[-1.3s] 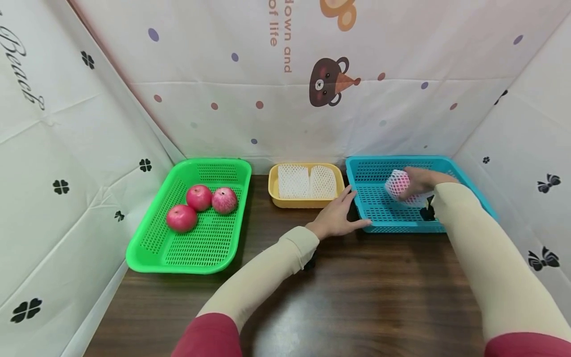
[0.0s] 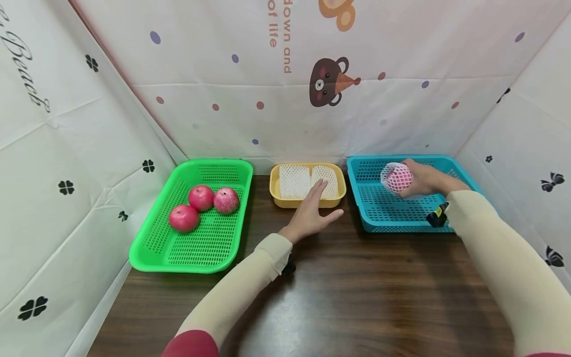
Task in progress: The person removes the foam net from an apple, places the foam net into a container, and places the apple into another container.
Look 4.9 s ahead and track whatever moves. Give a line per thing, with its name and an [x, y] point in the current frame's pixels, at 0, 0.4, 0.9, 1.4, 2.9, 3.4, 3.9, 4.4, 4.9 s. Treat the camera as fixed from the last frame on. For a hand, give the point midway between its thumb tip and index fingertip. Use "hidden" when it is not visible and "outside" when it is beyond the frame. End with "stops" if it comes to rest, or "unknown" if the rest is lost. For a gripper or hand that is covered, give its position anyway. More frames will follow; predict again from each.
red streaked apple: [399, 178] [395, 178] [387, 177] [378, 178] [335, 188] [319, 198] [309, 207] [298, 217] [290, 224]
white foam net sleeve: [396, 178] [392, 177] [385, 176] [376, 177] [334, 187] [318, 198] [308, 207] [296, 216] [289, 224]
left hand: [338, 196] [327, 195] [314, 194] [304, 196] [287, 204] [282, 203] [276, 204] [270, 205] [268, 206]
right hand: [403, 180] [398, 180] [390, 178] [382, 179] [335, 189] [319, 200] [310, 208] [300, 217] [292, 225]

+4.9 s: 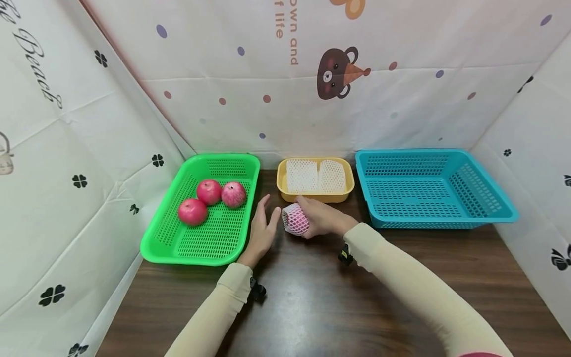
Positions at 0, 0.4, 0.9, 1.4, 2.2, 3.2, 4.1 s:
left hand: [274, 201] [274, 201] [273, 201] [273, 202] [274, 208] [280, 213] [285, 212]
right hand: [299, 220] [297, 223] [296, 223] [296, 221] [296, 220] [310, 221] [323, 221]

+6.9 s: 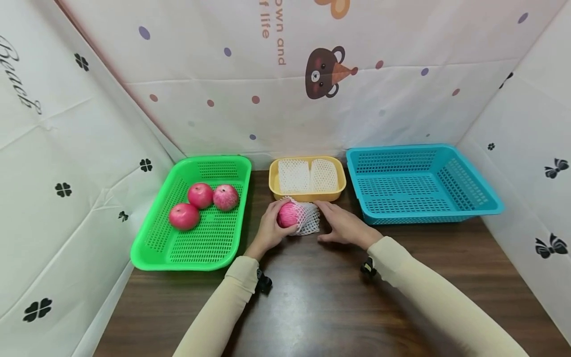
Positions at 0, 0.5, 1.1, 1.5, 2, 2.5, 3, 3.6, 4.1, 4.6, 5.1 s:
red streaked apple: [288, 215] [289, 215] [288, 217] [283, 219] [278, 221] [273, 226] stops
white foam net sleeve: [305, 218] [305, 218] [303, 219] [301, 220] [300, 217] [298, 216] [301, 213] [308, 186] [316, 166] stops
left hand: [296, 213] [296, 214] [295, 216] [290, 218] [281, 220] [275, 225] [275, 230] stops
right hand: [318, 221] [311, 219] [308, 217] [307, 219] [314, 217] [318, 212] [322, 207] [321, 181] [330, 165] stops

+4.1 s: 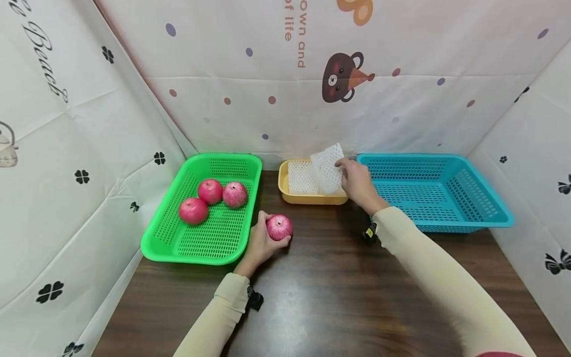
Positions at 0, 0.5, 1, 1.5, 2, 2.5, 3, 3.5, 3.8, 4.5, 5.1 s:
left hand: [282, 229] [282, 229] [282, 229] [282, 229] [281, 229] [281, 229] [281, 229] [281, 229] [281, 229] [289, 228] [296, 228]
right hand: [341, 168] [341, 168] [339, 168] [337, 172] [334, 177] [320, 174] [315, 179] unknown

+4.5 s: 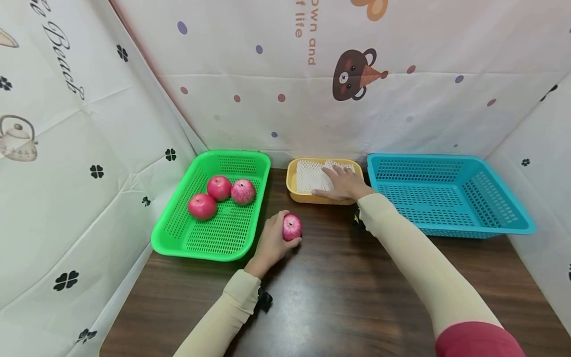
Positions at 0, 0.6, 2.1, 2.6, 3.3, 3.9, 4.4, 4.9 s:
red streaked apple: [289, 227] [295, 225] [287, 213] [274, 204] [247, 193] [227, 192] [220, 195] [226, 201]
left hand: [297, 227] [303, 228] [294, 216] [279, 206] [249, 194] [228, 193] [221, 196] [230, 203]

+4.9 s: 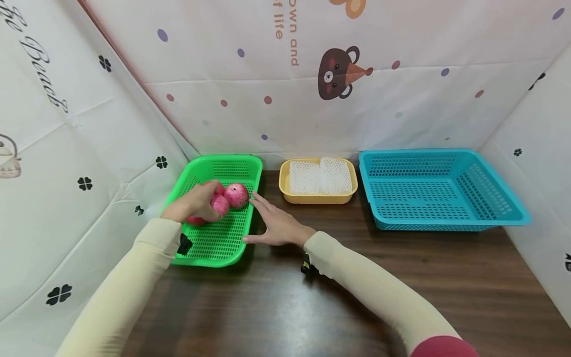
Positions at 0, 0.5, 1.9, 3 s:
red streaked apple: [217, 206] [221, 214] [222, 219] [221, 218]

